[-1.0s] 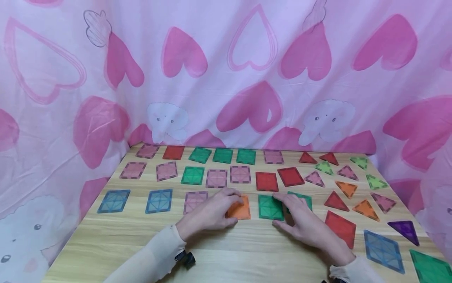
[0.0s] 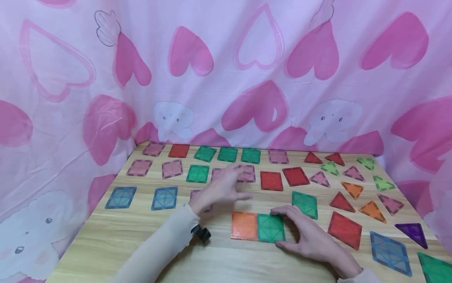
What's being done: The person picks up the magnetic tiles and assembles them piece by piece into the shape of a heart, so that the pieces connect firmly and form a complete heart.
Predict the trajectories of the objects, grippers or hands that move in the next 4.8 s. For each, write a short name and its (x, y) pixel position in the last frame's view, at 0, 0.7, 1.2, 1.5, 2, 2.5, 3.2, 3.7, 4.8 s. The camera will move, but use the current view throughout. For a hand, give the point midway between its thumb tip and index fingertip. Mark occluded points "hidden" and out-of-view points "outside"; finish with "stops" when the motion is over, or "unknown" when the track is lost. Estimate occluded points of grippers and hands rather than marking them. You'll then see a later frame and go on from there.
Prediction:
pink square magnetic tile: (246, 174) (246, 181) (247, 202) (247, 203) (259, 203) stops
red square magnetic tile: (271, 181) (271, 181) (271, 181) (271, 181) (271, 181) (271, 186) (268, 202) (274, 202) (274, 202)
green square magnetic tile: (305, 205) (305, 205) (305, 205) (305, 205) (305, 205) (305, 205) (305, 205) (308, 205) (291, 196)
left hand: (255, 187) (251, 188) (246, 214) (245, 216) (245, 215) (245, 215) (246, 214) (245, 214) (251, 213)
right hand: (274, 228) (274, 229) (274, 228) (274, 226) (279, 180) (275, 187) (276, 201) (303, 204) (292, 196)

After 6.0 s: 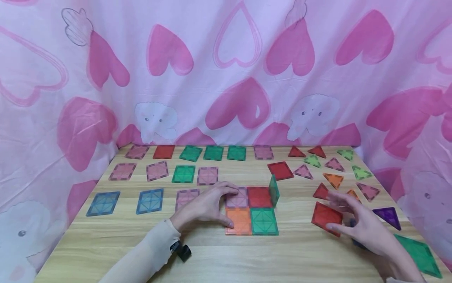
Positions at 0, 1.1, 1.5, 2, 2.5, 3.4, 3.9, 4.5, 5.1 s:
red square magnetic tile: (327, 219) (292, 221) (283, 218) (281, 215) stops
blue square magnetic tile: (359, 240) (359, 240) (359, 240) (359, 240) (359, 240) (360, 232) (304, 187) (263, 173) (260, 177)
left hand: (239, 210) (239, 210) (251, 199) (262, 191) (260, 194) (259, 195) (258, 193) (255, 179) (252, 180)
right hand: (328, 208) (294, 222) (284, 219) (286, 217) (342, 214) (355, 231) (310, 186) (271, 171) (278, 172)

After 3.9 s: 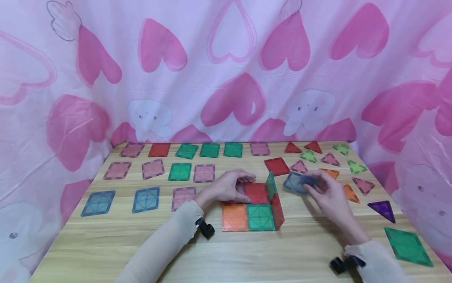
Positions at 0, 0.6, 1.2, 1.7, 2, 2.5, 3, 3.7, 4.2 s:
blue square magnetic tile: (299, 184) (259, 171) (256, 175) stops
green square magnetic tile: (408, 246) (408, 246) (408, 246) (408, 246) (406, 245) (398, 246) (369, 238) (286, 236) (268, 232)
left hand: (255, 190) (252, 175) (249, 176) stops
right hand: (306, 182) (268, 167) (275, 169) (366, 194) (404, 225) (401, 251) (377, 238) (298, 237) (283, 233)

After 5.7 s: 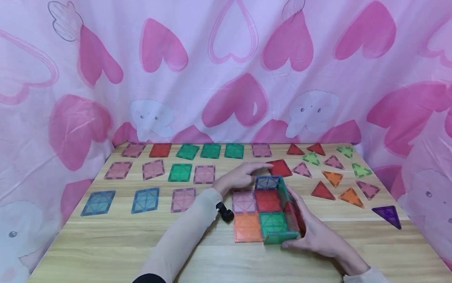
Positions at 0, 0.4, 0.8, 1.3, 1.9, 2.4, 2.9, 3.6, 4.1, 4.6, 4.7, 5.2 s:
red square magnetic tile: (279, 168) (264, 169) (250, 170) (237, 177) (244, 182) stops
pink square magnetic tile: (261, 150) (261, 150) (261, 150) (261, 150) (261, 150) (261, 150) (262, 150) (256, 166) (241, 147) (220, 179) (223, 192) (232, 195)
left hand: (265, 172) (262, 176) (252, 173) (237, 182) (241, 185) (247, 158) (260, 161) (260, 168) (245, 148) (222, 178) (223, 189) (232, 195)

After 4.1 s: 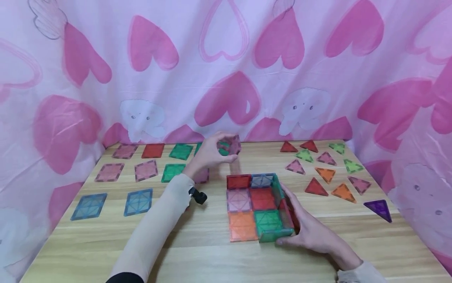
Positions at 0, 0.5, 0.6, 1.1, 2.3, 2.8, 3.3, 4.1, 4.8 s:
pink square magnetic tile: (234, 146) (213, 179) (216, 191) (226, 195) (227, 190) stops
green square magnetic tile: (224, 149) (224, 149) (224, 149) (224, 149) (229, 150) (233, 156) (209, 155) (225, 220) (227, 217)
pink square magnetic tile: (168, 197) (168, 197) (168, 197) (168, 197) (168, 197) (168, 197) (168, 197) (168, 197) (179, 199)
left hand: (238, 146) (215, 177) (217, 188) (226, 194) (233, 152) (234, 155) (210, 154) (226, 224) (178, 199)

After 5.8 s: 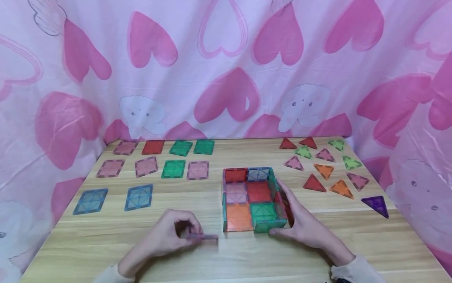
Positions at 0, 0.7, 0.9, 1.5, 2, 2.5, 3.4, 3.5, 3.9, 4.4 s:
orange square magnetic tile: (239, 217) (239, 217) (239, 217) (236, 210) (232, 201) stops
green square magnetic tile: (264, 213) (264, 213) (264, 213) (261, 210) (256, 201) stops
pink square magnetic tile: (237, 193) (237, 193) (237, 193) (235, 191) (231, 184) stops
red square magnetic tile: (259, 192) (259, 192) (259, 192) (257, 191) (253, 183) stops
green square magnetic tile: (273, 183) (273, 183) (273, 183) (271, 182) (266, 174) (266, 180) stops
red square magnetic tile: (281, 207) (280, 205) (280, 206) (279, 204) (273, 196) stops
blue square magnetic tile: (258, 174) (258, 174) (258, 174) (257, 172) (253, 166) hidden hidden hidden hidden hidden
green square magnetic tile: (270, 226) (269, 225) (269, 225) (268, 224) (260, 213) stops
red square magnetic tile: (236, 175) (236, 175) (236, 175) (234, 173) (230, 166) stops
pink square magnetic tile: (225, 183) (225, 183) (225, 183) (223, 182) (219, 174) stops
green square magnetic tile: (225, 212) (225, 212) (225, 212) (222, 208) (218, 199) stops
pink square magnetic tile: (202, 237) (238, 229) (239, 226) (237, 224) (232, 213) stops
pink square magnetic tile: (198, 170) (198, 170) (198, 170) (199, 170) (199, 170) (248, 163) (256, 168) stops
left hand: (201, 240) (227, 237) (226, 233) (202, 172) (203, 168) (251, 162) (224, 133) (212, 135) (209, 149) (210, 154)
right hand: (275, 206) (275, 205) (275, 205) (270, 202) (262, 196) stops

